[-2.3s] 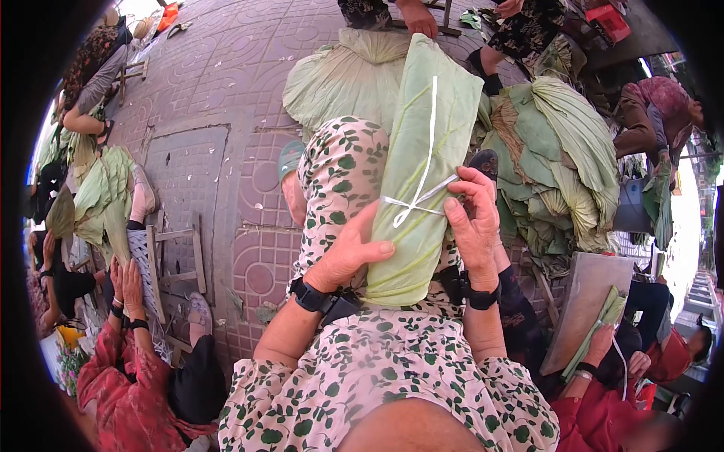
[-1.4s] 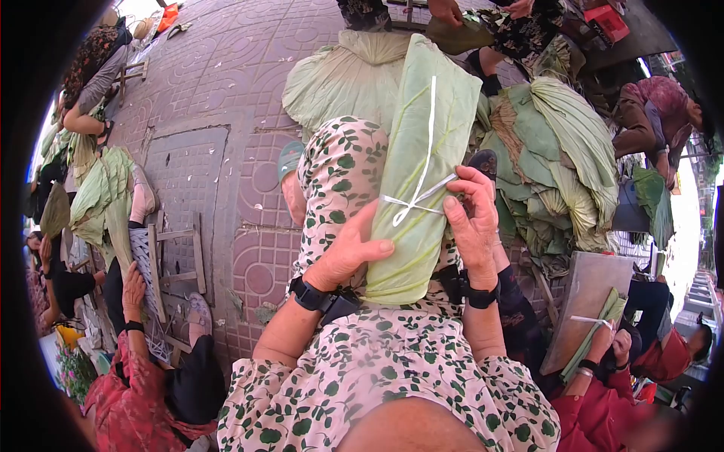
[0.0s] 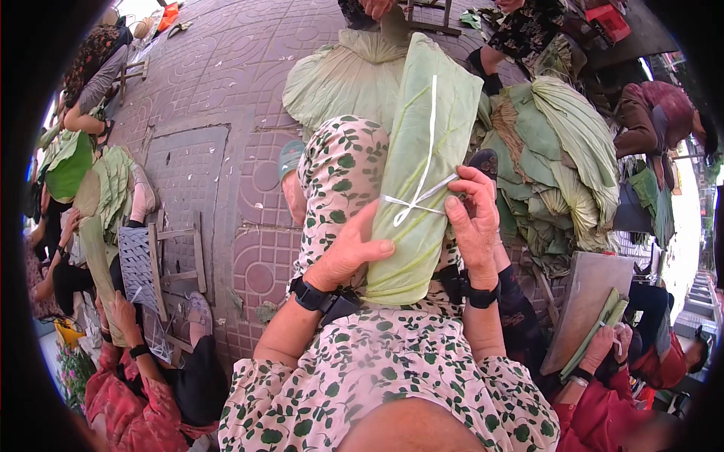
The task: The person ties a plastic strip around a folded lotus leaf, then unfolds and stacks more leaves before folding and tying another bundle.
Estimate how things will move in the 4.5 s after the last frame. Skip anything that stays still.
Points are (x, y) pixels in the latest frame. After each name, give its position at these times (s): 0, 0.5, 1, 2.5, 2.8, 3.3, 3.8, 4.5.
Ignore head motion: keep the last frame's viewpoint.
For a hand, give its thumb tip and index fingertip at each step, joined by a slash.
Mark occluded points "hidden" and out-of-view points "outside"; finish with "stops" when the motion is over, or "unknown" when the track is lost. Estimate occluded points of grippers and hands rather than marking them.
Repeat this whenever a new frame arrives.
right hand: (450, 201)/(453, 186) (450, 200)/(453, 186) (451, 199)/(452, 186) (463, 192)/(462, 181) (458, 193)/(457, 183) (460, 201)/(462, 188) (454, 211)/(460, 181) (450, 208)/(453, 185)

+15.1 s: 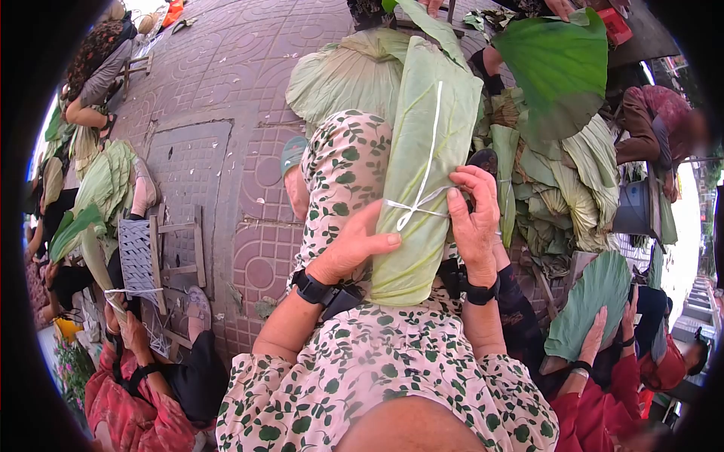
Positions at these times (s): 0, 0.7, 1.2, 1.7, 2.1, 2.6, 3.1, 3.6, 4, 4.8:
white plastic strip: (419, 200) (418, 201) (419, 200) (418, 202) (418, 206) (427, 197) (427, 202) (425, 201) (415, 198) (451, 195)

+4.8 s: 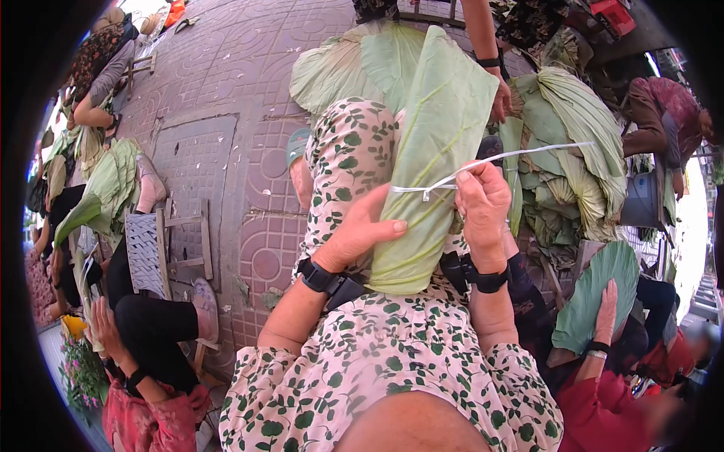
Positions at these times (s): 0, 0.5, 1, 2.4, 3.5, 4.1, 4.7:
white plastic strip: (452, 177) (478, 178) (460, 190) (498, 216) stops
left hand: (406, 225)/(411, 188) (405, 223)/(410, 185) (404, 224)/(412, 189) (385, 219)/(402, 186) (392, 221)/(408, 187) stops
right hand: (458, 174)/(457, 175) (507, 173)/(502, 174) (456, 211)/(461, 183) (465, 298)/(469, 298) (473, 222)/(471, 213) (472, 219)/(470, 212) (471, 216)/(469, 208)

